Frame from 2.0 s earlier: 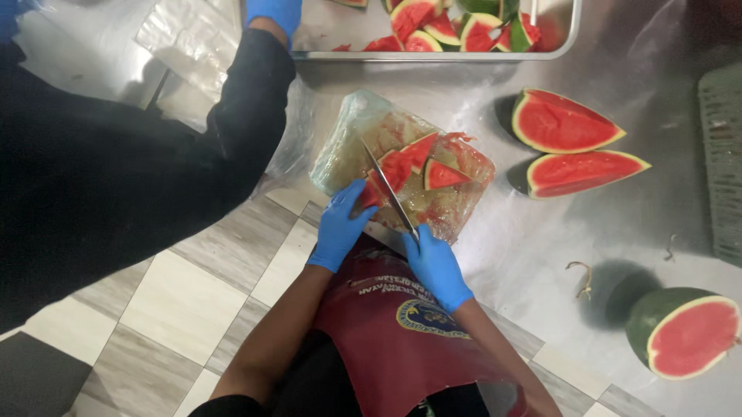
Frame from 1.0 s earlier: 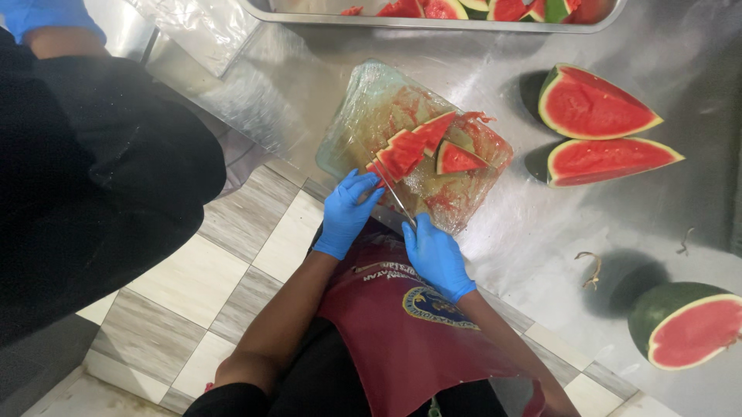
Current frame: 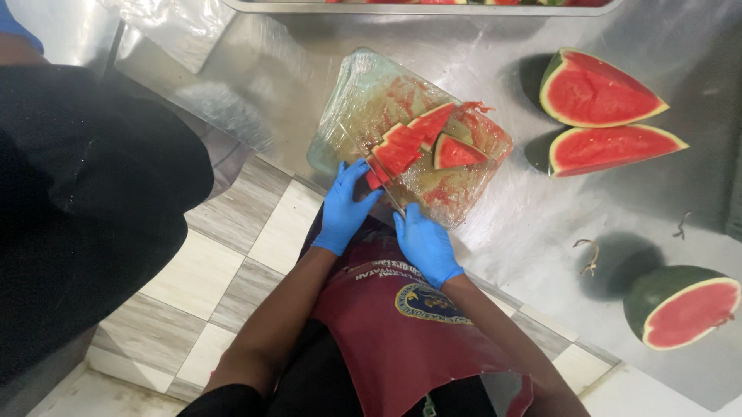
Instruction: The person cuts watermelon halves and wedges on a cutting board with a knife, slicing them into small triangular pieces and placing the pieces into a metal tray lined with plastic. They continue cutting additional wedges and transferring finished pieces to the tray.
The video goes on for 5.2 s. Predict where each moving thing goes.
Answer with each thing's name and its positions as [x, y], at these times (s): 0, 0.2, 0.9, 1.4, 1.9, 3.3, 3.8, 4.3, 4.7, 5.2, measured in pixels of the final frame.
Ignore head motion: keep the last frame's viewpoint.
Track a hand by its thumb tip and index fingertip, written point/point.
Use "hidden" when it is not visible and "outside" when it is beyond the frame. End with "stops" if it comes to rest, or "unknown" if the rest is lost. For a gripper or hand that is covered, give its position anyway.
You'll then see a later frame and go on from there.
steel kitchen knife: [379, 182] [386, 186] [379, 182] [387, 177] [454, 209] [519, 225] stops
stack of watermelon slices: [399, 148] [399, 148] [399, 148] [399, 148] [399, 148] [399, 148] [399, 148] [399, 148] [399, 148] [402, 131]
small watermelon end piece: [373, 178] [376, 179] [375, 182] [377, 177] [375, 164] [377, 188] [416, 197] [407, 189] [397, 199] outside
thin watermelon slice: hidden hidden [383, 172] [386, 160] [386, 160] [410, 192] [438, 211] [414, 192] [403, 202] outside
left hand: [380, 191]/[367, 167] [384, 191]/[368, 165] [384, 190]/[367, 168] [388, 186]/[371, 162] [383, 179]/[373, 146] [375, 206]/[371, 182] [402, 206]/[423, 178] [397, 193]/[390, 173] [379, 195]/[377, 187] outside
right hand: [397, 216]/[410, 217] [399, 218]/[413, 216] [403, 219]/[416, 222] [399, 202]/[411, 200] [453, 245]/[459, 242] [420, 207]/[421, 173] [431, 227]/[450, 202] [406, 209]/[420, 175] [401, 226]/[415, 170] [386, 148]/[426, 94]

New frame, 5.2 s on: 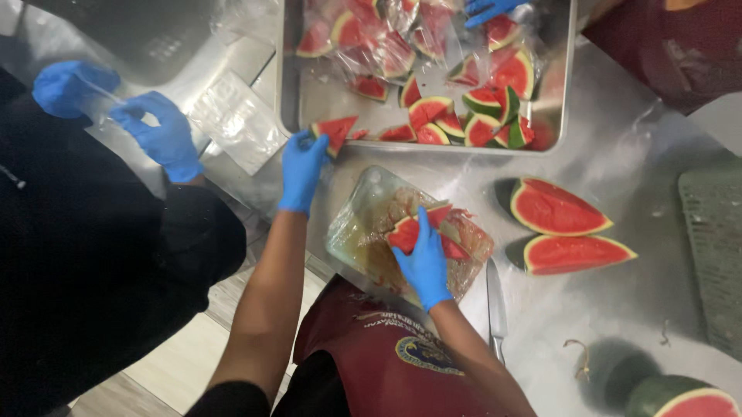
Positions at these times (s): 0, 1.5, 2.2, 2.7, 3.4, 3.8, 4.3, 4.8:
steel kitchen knife: [496, 315] [496, 315] [496, 315] [496, 315] [496, 315] [495, 301] [501, 327] [432, 273]
triangular watermelon piece: [437, 215] [437, 215] [437, 215] [437, 215] [427, 216] [406, 230] [408, 248] [411, 250]
stack of watermelon slices: [405, 234] [391, 232] [365, 103] [349, 121] stops
left hand: [325, 134]/[312, 128] [374, 241]/[383, 216] [365, 96]/[355, 95] [334, 101]/[312, 83] [429, 226]/[425, 208] [409, 243]/[405, 202] [408, 257]/[408, 222] [407, 250]/[399, 227]
right hand: [391, 246]/[424, 207] [378, 244]/[426, 198] [445, 299]/[469, 272] [459, 305]/[475, 281] [472, 315]/[475, 301] [485, 322]/[503, 316] [495, 357]/[505, 351] [435, 308]/[442, 303]

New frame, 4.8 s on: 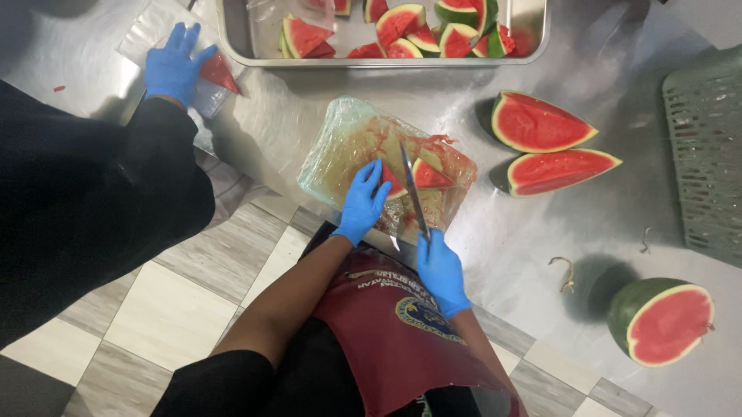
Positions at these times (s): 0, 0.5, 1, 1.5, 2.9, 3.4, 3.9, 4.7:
steel kitchen knife: [415, 199] [404, 195] [402, 189] [398, 181] [468, 233] [470, 239] [476, 236] [495, 251]
triangular watermelon piece: [392, 183] [391, 176] [392, 177] [394, 179] [400, 166] [400, 180] [366, 17] [354, 25]
left hand: [388, 185]/[378, 161] [392, 182]/[381, 163] [392, 183]/[383, 165] [393, 184]/[385, 167] [415, 187]/[401, 141] [415, 187]/[406, 164] [390, 3]/outside [415, 197]/[442, 167]
right hand: [421, 238]/[428, 233] [416, 237]/[422, 232] [413, 236]/[421, 233] [410, 230]/[417, 229] [461, 273]/[463, 275] [461, 271]/[462, 273] [461, 268]/[460, 271] [456, 283]/[455, 287]

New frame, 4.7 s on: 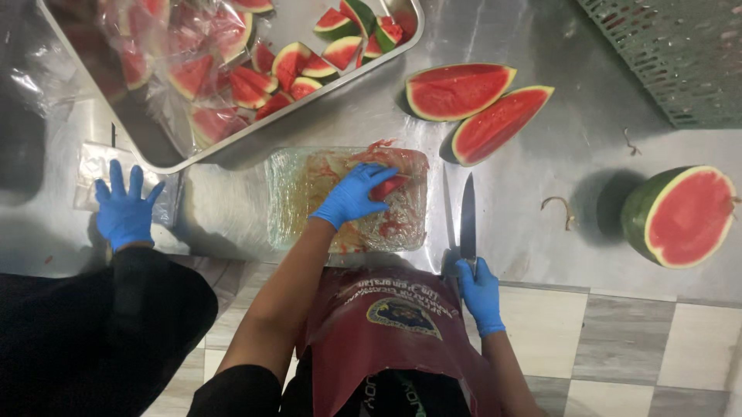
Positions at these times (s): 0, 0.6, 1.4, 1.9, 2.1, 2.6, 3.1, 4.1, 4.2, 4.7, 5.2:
steel kitchen knife: [468, 226] [406, 218] [399, 216] [399, 215] [399, 216] [398, 215] [400, 206] [479, 227] [483, 226] [495, 242] [498, 221]
triangular watermelon piece: [388, 186] [384, 201] [386, 202] [387, 201] [387, 200] [390, 201] [394, 201] [354, 149] [308, 91] [271, 74] [271, 74]
left hand: [385, 203]/[395, 167] [383, 201]/[366, 170] [382, 200]/[366, 175] [385, 206]/[367, 179] [386, 207]/[369, 181] [389, 210]/[374, 185] [394, 216]/[379, 186] [375, 146]/[344, 128] [335, 92]/[300, 73] [266, 91]/[233, 66] [402, 239]/[402, 228]
right hand: [461, 263]/[464, 267] [424, 256]/[428, 245] [419, 254]/[423, 246] [419, 251]/[424, 246] [417, 249]/[422, 245] [415, 248]/[422, 246] [410, 239]/[419, 236] [480, 263]/[478, 268] [479, 261]/[478, 267] [482, 266]/[479, 269] [492, 252]/[497, 256]

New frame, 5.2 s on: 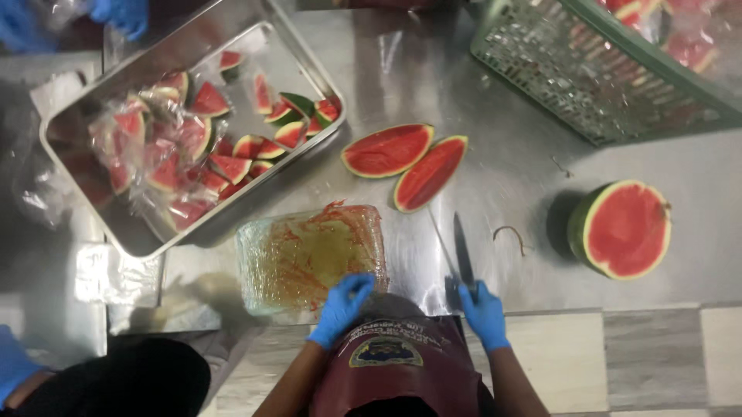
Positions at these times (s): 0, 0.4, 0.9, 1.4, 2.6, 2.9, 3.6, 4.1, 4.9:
steel kitchen knife: [464, 257] [481, 188] [391, 105] [372, 161] [370, 287] [371, 289] [363, 274] [356, 268] [395, 260]
large watermelon wedge: [387, 151] [387, 151] [383, 152] [355, 197] [346, 271] [346, 270] [349, 268] [315, 270] [302, 274]
left hand: [370, 289]/[371, 278] [347, 156]/[345, 156] [348, 145]/[358, 145] [318, 205]/[320, 198] [341, 300]/[327, 254] [343, 301]/[327, 255] [342, 303]/[327, 256] [324, 288]/[292, 249] [378, 243]/[364, 211]
right hand: [462, 288]/[470, 290] [462, 217]/[469, 220] [408, 139]/[419, 139] [385, 192]/[392, 170] [391, 319]/[405, 315] [392, 322]/[406, 320] [380, 303]/[390, 300] [377, 298]/[387, 292] [396, 297]/[404, 292]

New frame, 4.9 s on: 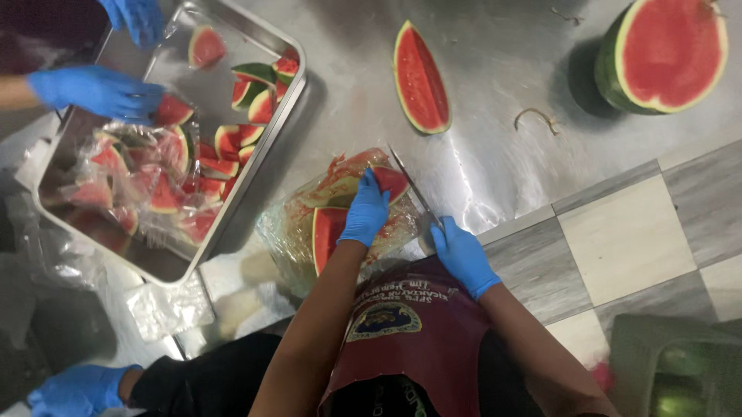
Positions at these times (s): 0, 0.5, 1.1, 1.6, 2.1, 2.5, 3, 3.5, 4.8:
steel kitchen knife: [417, 192] [404, 193] [403, 193] [402, 199] [387, 191] [382, 191] [396, 185] [472, 178] [450, 177]
watermelon wedge tip: [391, 183] [395, 181] [392, 179] [384, 182] [384, 185] [383, 185] [386, 179] [401, 168] [247, 121]
left hand: [394, 185]/[367, 158] [392, 189]/[370, 169] [387, 187]/[367, 172] [383, 188]/[361, 172] [389, 200]/[360, 180] [389, 205]/[358, 186] [401, 196]/[351, 174] [416, 169]/[380, 153] [353, 260]/[310, 239]
right hand: [433, 228]/[440, 221] [426, 224]/[432, 216] [410, 206]/[416, 199] [412, 204]/[412, 195] [421, 207]/[417, 201] [414, 206]/[416, 200] [426, 205]/[423, 190] [489, 208]/[491, 210] [477, 206]/[481, 203]

